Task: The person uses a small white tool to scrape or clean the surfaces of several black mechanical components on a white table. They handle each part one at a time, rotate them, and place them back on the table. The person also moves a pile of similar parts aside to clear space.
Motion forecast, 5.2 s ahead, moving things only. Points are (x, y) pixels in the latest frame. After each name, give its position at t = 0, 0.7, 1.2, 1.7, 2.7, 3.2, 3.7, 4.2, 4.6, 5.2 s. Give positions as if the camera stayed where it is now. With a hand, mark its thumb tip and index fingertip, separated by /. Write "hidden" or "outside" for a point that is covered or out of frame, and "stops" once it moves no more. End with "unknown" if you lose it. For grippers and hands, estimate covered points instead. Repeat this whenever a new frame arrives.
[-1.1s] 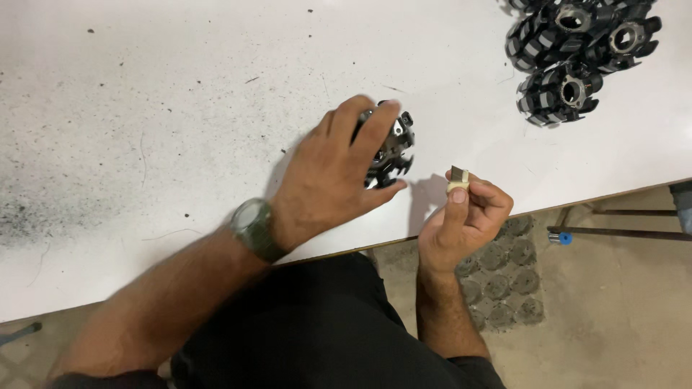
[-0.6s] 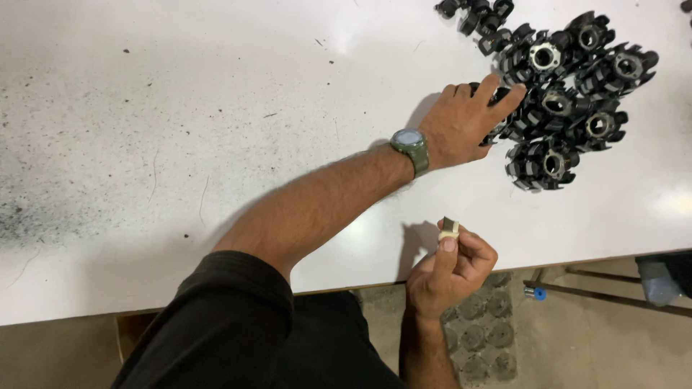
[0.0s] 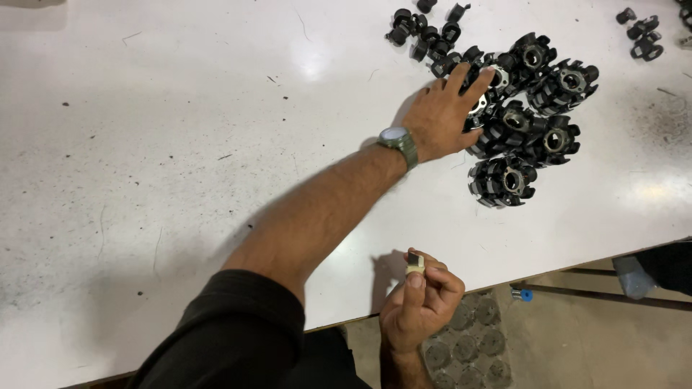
small white-handled scraper blade: (415, 264) (406, 259) (258, 280) (269, 278) (253, 278) (246, 259) (230, 242) (258, 242) (287, 227) (275, 256)
left hand: (485, 137)/(499, 60) outside/(110, 363) (151, 334)/(129, 262) outside outside outside outside outside outside outside
right hand: (418, 275)/(434, 269) (409, 269)/(421, 261) (262, 285)/(270, 269) (274, 284)/(282, 269) (256, 283)/(261, 270) (262, 269)/(246, 275) (227, 262)/(227, 251) (251, 254)/(255, 246) (285, 241)/(287, 233) (278, 271)/(276, 261)

